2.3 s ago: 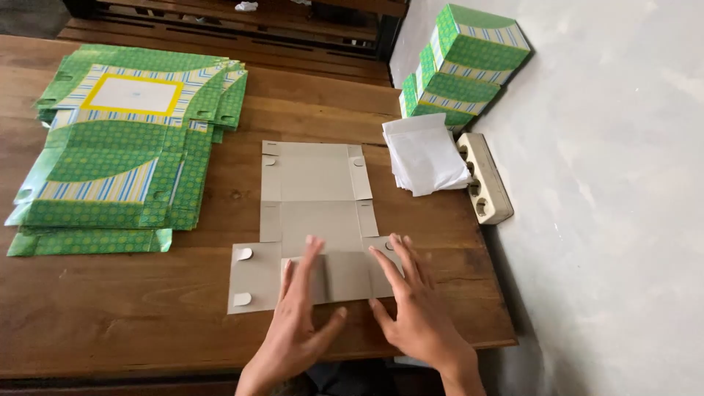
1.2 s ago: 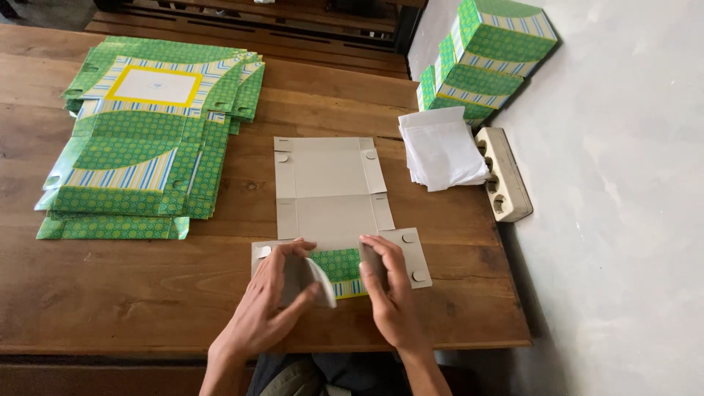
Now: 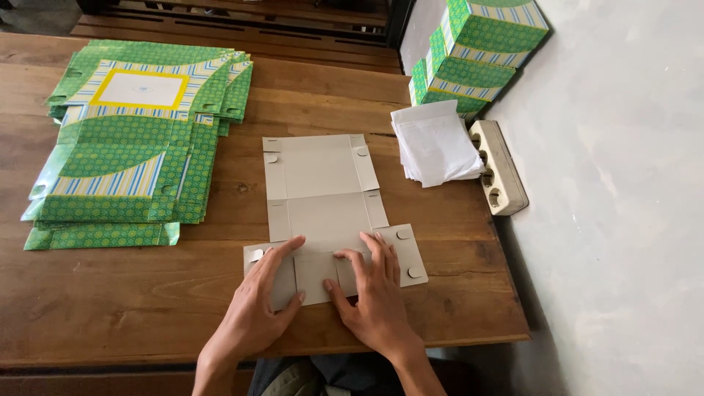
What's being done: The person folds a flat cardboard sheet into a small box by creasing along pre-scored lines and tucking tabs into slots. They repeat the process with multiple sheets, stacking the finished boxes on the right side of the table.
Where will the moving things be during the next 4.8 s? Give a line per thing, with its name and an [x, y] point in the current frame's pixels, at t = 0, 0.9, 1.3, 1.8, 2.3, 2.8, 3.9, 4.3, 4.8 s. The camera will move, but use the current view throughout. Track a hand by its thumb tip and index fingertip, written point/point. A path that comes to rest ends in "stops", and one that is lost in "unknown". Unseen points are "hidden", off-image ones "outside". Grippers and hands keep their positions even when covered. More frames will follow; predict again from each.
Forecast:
left hand: [301, 294]/[302, 240] [296, 280]/[294, 235] [303, 299]/[295, 235] [291, 261]/[285, 229] [293, 266]/[288, 234] [309, 301]/[292, 233] [304, 268]/[290, 237] [362, 285]/[312, 232] [292, 316]/[277, 273]
right hand: [327, 281]/[337, 258] [327, 281]/[336, 259] [328, 282]/[337, 259] [327, 282]/[337, 258] [327, 282]/[336, 260] [328, 282]/[337, 260] [333, 285]/[340, 256] [412, 264]/[409, 249] [443, 272]/[436, 264]

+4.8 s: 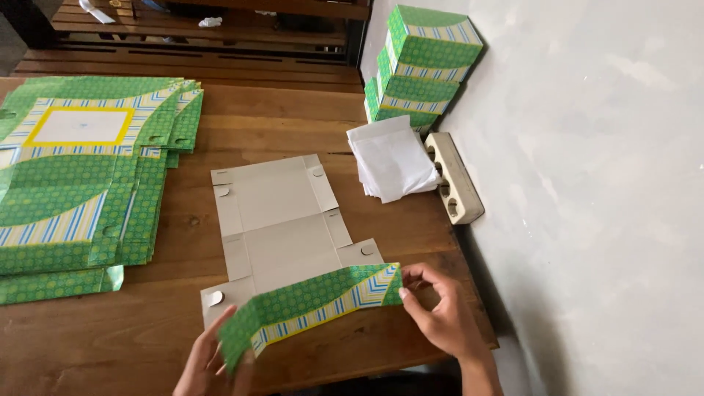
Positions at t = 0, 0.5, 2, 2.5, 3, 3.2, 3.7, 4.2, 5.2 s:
green patterned cardboard box blank with grey inside: [292, 254] [271, 267] [275, 276] [278, 275] [283, 281] [298, 260] [318, 273] [352, 290] [291, 295]
left hand: [251, 354]/[233, 309] [212, 373]/[228, 370] [251, 338]/[284, 313] [256, 346]/[294, 318] [268, 368]/[286, 351] [277, 353]/[280, 344] [391, 381]/[381, 362] [345, 347]/[343, 291] [220, 280]/[220, 238]
right hand: [403, 290]/[396, 282] [397, 268]/[380, 268] unknown

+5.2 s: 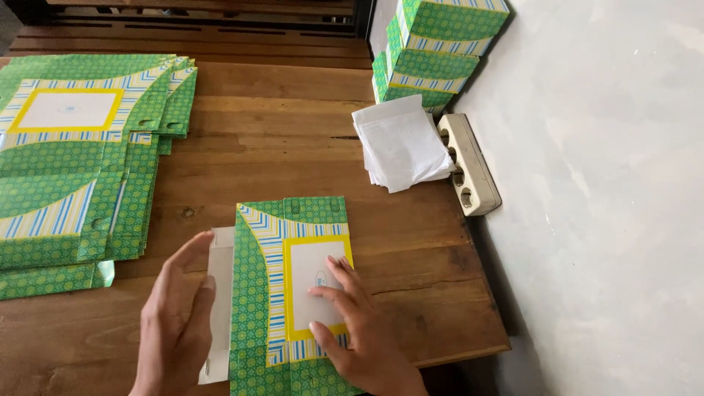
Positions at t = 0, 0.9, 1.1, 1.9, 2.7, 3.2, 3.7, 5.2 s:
left hand: [209, 282]/[209, 236] [331, 326]/[328, 271] [330, 326]/[327, 271] [337, 334]/[326, 272] [334, 335]/[340, 251] stops
right hand: [314, 324]/[307, 295] [346, 323]/[373, 266] [344, 308]/[372, 252] [349, 252]/[363, 217] [353, 328]/[377, 275] [344, 257]/[367, 236] [347, 269]/[367, 254] [342, 313]/[356, 275]

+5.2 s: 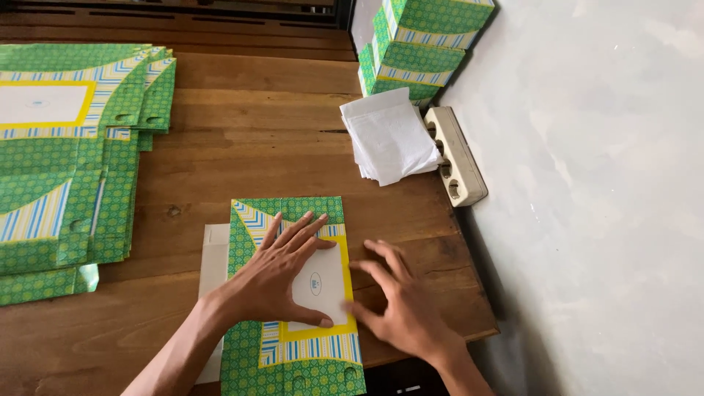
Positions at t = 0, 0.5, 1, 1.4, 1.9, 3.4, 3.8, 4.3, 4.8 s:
green patterned cardboard box blank with grey inside: [285, 296] [276, 297] [269, 298] [276, 300] [343, 274] [319, 292] [320, 290] [354, 288] [355, 284]
left hand: [332, 328]/[336, 245] [256, 341]/[205, 271] [247, 322]/[198, 268] [248, 311]/[233, 247] [302, 305]/[324, 234] [213, 353]/[186, 305] outside/[271, 313] [320, 354]/[318, 314] [273, 299]/[274, 251]
right hand: [341, 306]/[352, 268] [336, 265]/[340, 232] [303, 303]/[313, 253] [313, 305]/[329, 252] [405, 274]/[385, 240] [305, 326]/[296, 282] [323, 304]/[322, 260] [320, 305]/[308, 266] [303, 310]/[298, 270]

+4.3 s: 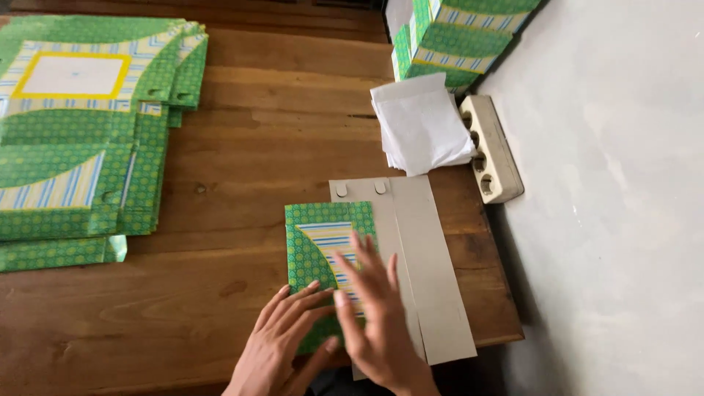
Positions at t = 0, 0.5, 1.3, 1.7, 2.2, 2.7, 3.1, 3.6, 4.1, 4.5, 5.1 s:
left hand: [338, 342]/[337, 302] [293, 283]/[297, 235] [291, 235]/[285, 188] [314, 340]/[278, 239] [304, 278]/[275, 204] [277, 193]/[268, 162] [293, 239]/[274, 180] [311, 339]/[284, 241] [306, 282]/[283, 203] [293, 216]/[286, 173] [304, 285]/[306, 217]
right hand: [341, 293]/[331, 253] [323, 297]/[320, 255] [321, 296]/[320, 253] [322, 296]/[321, 254] [321, 297]/[321, 255] [322, 296]/[321, 253] [321, 298]/[320, 257] [322, 298]/[321, 257] [320, 298]/[321, 257] [322, 298]/[321, 256] [361, 282]/[377, 251]

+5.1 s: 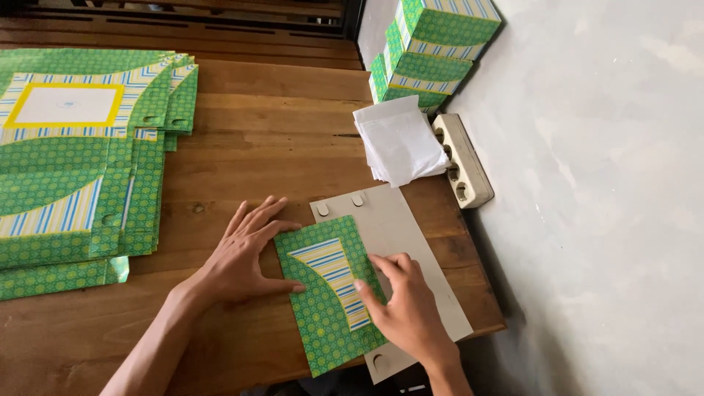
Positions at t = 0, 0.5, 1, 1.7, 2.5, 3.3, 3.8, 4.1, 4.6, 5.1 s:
green patterned cardboard box blank with grey inside: [367, 285] [367, 286] [356, 298] [320, 305] [308, 297] [293, 294] stops
left hand: [303, 292]/[302, 228] [296, 252]/[303, 239] [217, 216]/[256, 191] [248, 223]/[237, 186] [300, 241]/[314, 224] [355, 303]/[347, 275] stops
right hand: [357, 284]/[369, 256] [347, 285]/[364, 253] [353, 301]/[357, 296] [439, 265]/[429, 254] [368, 314]/[357, 297] [378, 308]/[397, 306] [367, 302]/[393, 287] [361, 256]/[386, 246] [360, 277]/[383, 263] [378, 344]/[397, 308]

